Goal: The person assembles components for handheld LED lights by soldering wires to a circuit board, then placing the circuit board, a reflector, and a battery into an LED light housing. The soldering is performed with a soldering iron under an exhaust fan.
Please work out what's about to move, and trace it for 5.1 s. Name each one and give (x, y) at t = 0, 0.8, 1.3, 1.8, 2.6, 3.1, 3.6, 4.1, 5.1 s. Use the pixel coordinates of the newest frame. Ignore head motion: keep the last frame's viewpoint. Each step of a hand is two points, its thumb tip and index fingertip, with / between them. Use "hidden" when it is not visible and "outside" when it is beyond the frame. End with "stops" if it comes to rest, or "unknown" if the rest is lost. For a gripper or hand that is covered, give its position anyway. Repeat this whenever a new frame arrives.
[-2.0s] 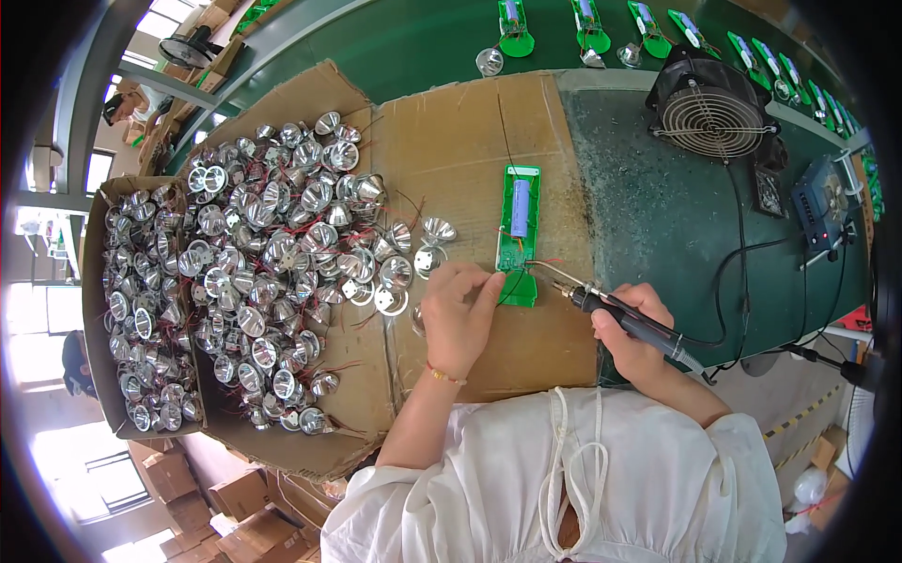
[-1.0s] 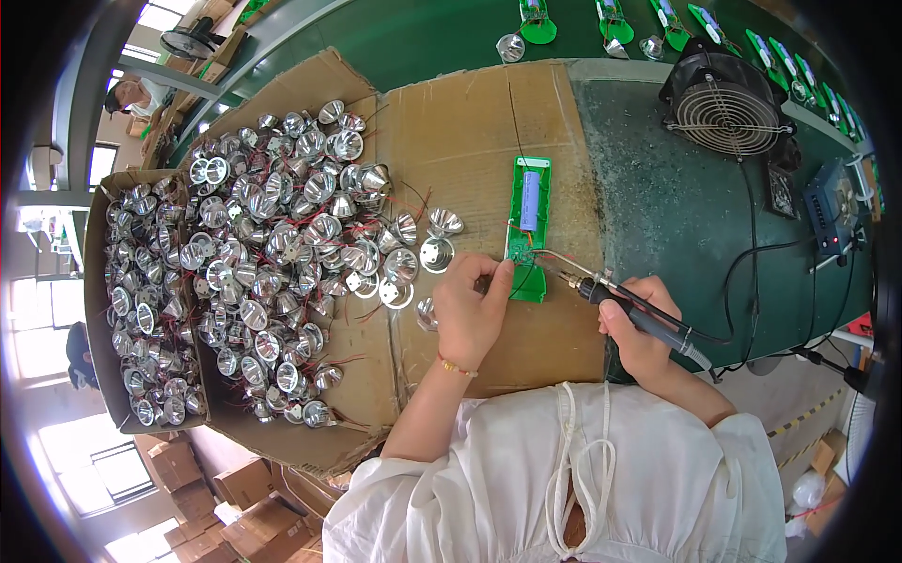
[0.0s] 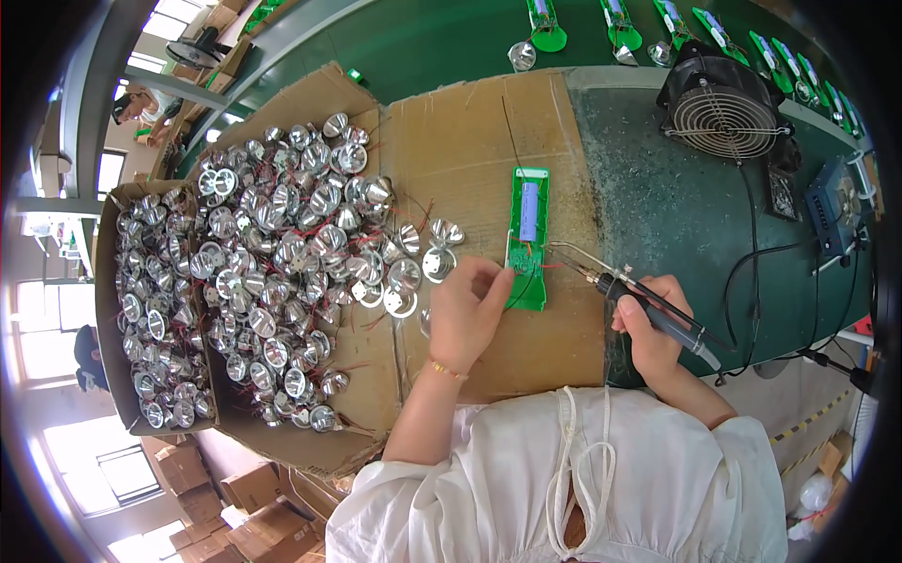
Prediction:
soldering iron: (645, 310) (674, 294) (672, 289) (669, 284) (662, 288) (663, 285) (668, 288) (676, 280) (677, 285)
green light housing with battery: (527, 238) (539, 0) stops
silver reflector with wires: (427, 321) (491, 52) stops
left hand: (508, 270)/(493, 276) (502, 273)/(482, 214) (421, 207)/(409, 182) (427, 175)/(425, 154) (484, 203)/(485, 189) stops
right hand: (623, 296)/(634, 293) (648, 273)/(655, 273) unknown

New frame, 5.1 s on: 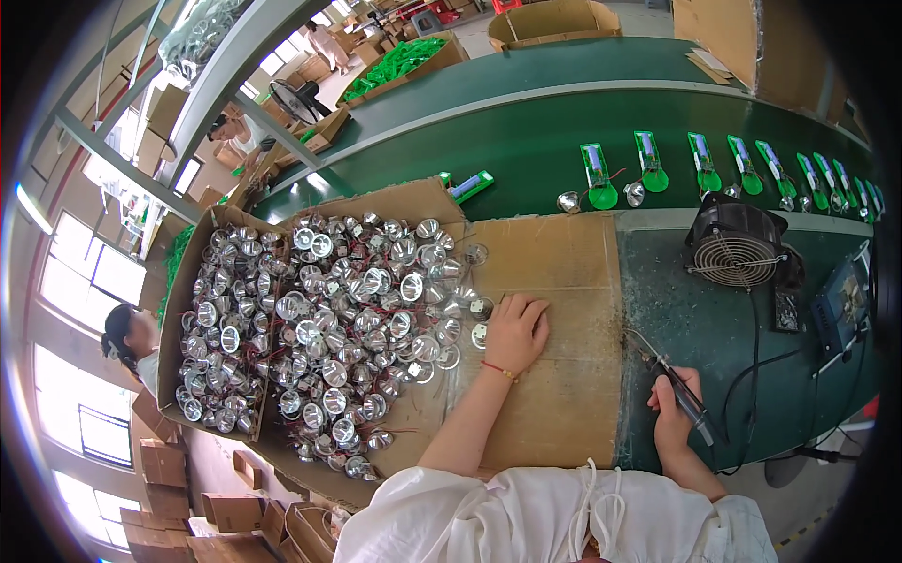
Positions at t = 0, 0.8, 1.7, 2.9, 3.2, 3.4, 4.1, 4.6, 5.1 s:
soldering iron: (684, 394) (674, 392) (677, 395) (647, 416) (657, 408) (656, 412) (644, 410) (649, 406) (654, 410)
green light housing with battery: (471, 186) (471, 186) (568, 333) stops
silver reflector with wires: hidden (488, 329) (488, 329) hidden hidden hidden (536, 405) stops
left hand: (542, 315)/(545, 303) (547, 231)/(540, 222) (584, 334)/(544, 294) (558, 373)/(551, 376) (557, 373)/(550, 375) (555, 373)/(550, 375) (549, 376)/(543, 377) stops
right hand: (664, 374)/(668, 373) (657, 381)/(665, 377) (661, 379)/(666, 372) (619, 409)/(630, 401) (636, 401)/(646, 394) (637, 405)/(646, 397) (619, 402)/(629, 397) (625, 395)/(634, 392) (631, 399)/(640, 395)

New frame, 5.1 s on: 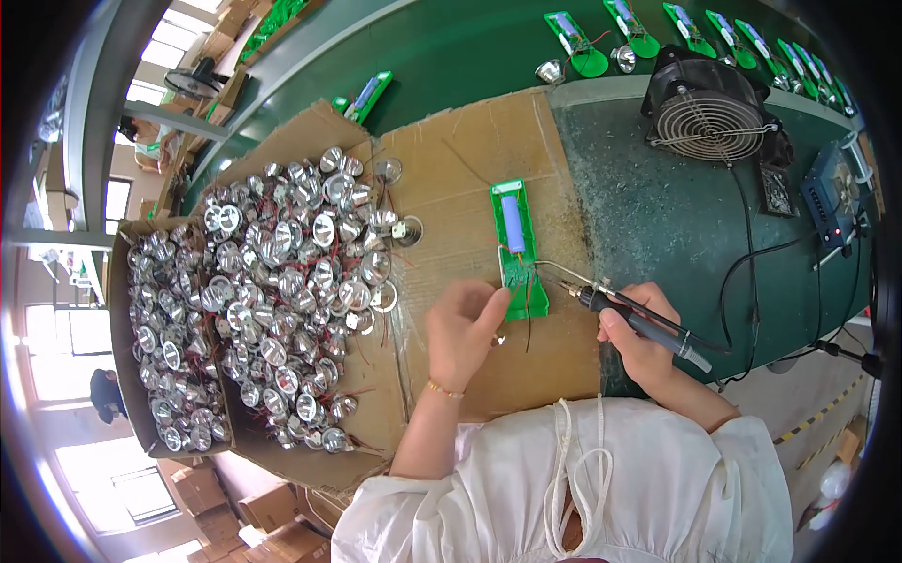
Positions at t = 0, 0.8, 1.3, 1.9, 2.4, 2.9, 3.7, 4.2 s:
soldering iron: (638, 321) (656, 313) (656, 291) (665, 293) (671, 290) (669, 312) (617, 320) (630, 318)
green light housing with battery: (517, 249) (514, 49) stops
green light housing with battery: (368, 97) (372, 94) (504, 233) (505, 248) stops
silver reflector with wires: (498, 336) (470, 87) stops
silver reflector with wires: hidden hidden hidden (429, 307) (444, 327) hidden hidden hidden
silver reflector with wires: hidden hidden hidden (417, 280) (430, 266) stops
left hand: (499, 293)/(492, 301) (378, 103)/(360, 89) (520, 223)/(476, 170) (445, 291)/(429, 291) (458, 319)/(437, 294) (466, 297)/(459, 291) (498, 290)/(492, 294) (497, 289)/(491, 293)
right hand: (608, 311)/(618, 303) (622, 299)/(636, 290) (628, 278)/(635, 275) (635, 274)/(638, 270) (647, 270)/(650, 267) (642, 298)/(648, 291) (583, 312)/(594, 307) (598, 305)/(607, 301)

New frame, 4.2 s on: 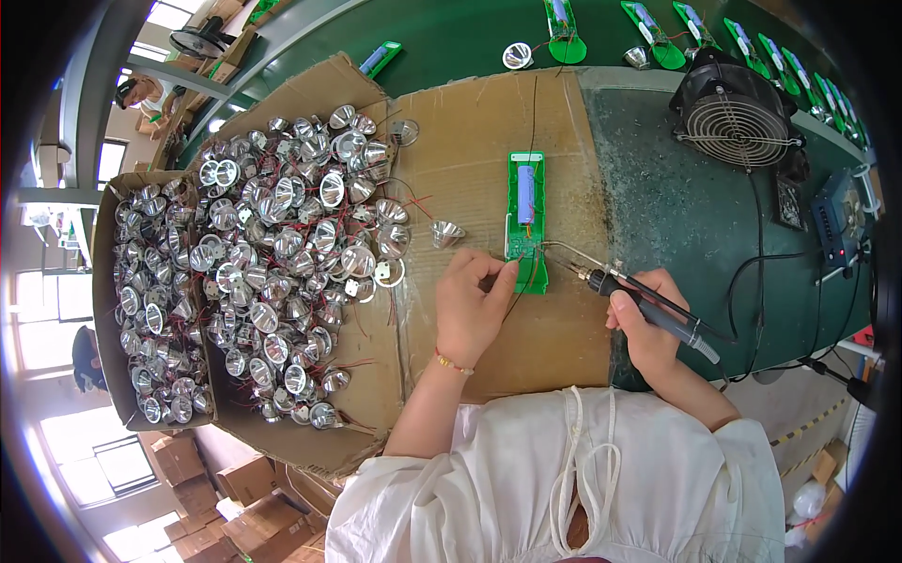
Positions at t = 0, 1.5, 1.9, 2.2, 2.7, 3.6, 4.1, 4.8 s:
soldering iron: (648, 307) (681, 291) (670, 294) (675, 299) (674, 279) (655, 334) (642, 333) (654, 331)
green light housing with battery: (526, 222) (533, 216) (524, 24) stops
green light housing with battery: (379, 59) (379, 59) (379, 59) (400, 48) (530, 213) (542, 247) stops
silver reflector with wires: hidden (519, 312) (506, 137) (493, 54) stops
silver reflector with wires: (447, 232) (447, 232) (447, 232) (447, 232) (467, 269) (504, 335) (502, 331) (497, 324)
left hand: (512, 265)/(505, 269) (509, 254)/(500, 257) (461, 51)/(454, 38) (387, 71)/(390, 44) (534, 218)/(502, 168) (512, 292)/(509, 291) (528, 287)/(519, 289) (522, 302)/(516, 297)
right hand: (618, 291)/(626, 288) (654, 274)/(661, 273) (642, 277)/(652, 276) (645, 283)/(657, 279) (650, 262)/(655, 263) (624, 320)/(634, 314) (609, 321)/(621, 316) (623, 316)/(635, 312)

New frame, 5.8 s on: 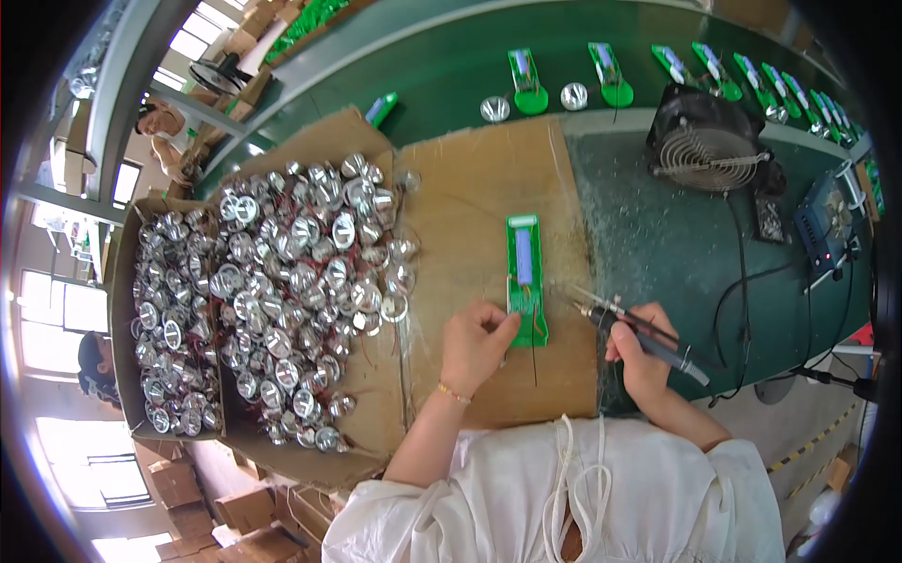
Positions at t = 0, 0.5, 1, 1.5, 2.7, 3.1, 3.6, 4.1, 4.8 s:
soldering iron: (644, 341) (660, 310) (666, 301) (682, 287) (686, 273) (674, 279) (672, 274) stops
green light housing with battery: (526, 280) (487, 165) (443, 90) stops
silver reflector with wires: (491, 269) (492, 237) (436, 130) stops
left hand: (515, 314)/(505, 325) (479, 200)/(472, 203) (500, 327)/(473, 291) (515, 345)/(495, 308) (520, 338)/(496, 304) (513, 346)/(496, 316) (509, 345)/(492, 315) unknown
right hand: (618, 323)/(626, 321) (636, 294)/(643, 295) (646, 281)/(650, 277) (659, 267)/(659, 259) (670, 259)/(675, 240) (658, 265)/(660, 246) stops

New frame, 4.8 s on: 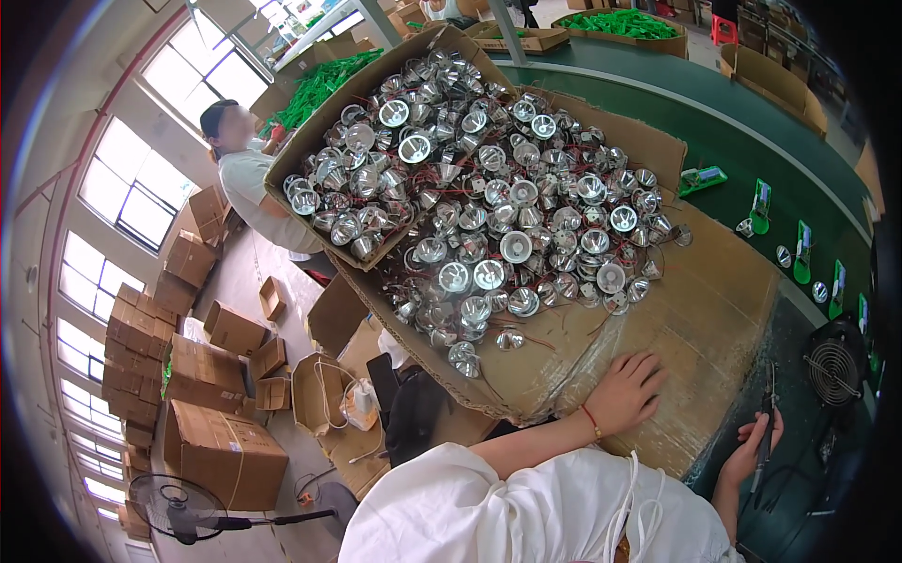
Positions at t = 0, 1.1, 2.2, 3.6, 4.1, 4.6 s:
soldering iron: (767, 426) (767, 429) (746, 451) (755, 438) (741, 421) (757, 429)
left hand: (654, 396)/(666, 367) (654, 394)/(664, 367) (691, 225)/(686, 197) (689, 306)/(686, 308) (698, 345)/(694, 341) (696, 346)/(691, 344)
right hand: (767, 415)/(772, 403) (768, 413)/(771, 403) (742, 432)/(750, 423) (753, 422)/(759, 414) (731, 402)/(736, 402) (752, 407)/(754, 407)

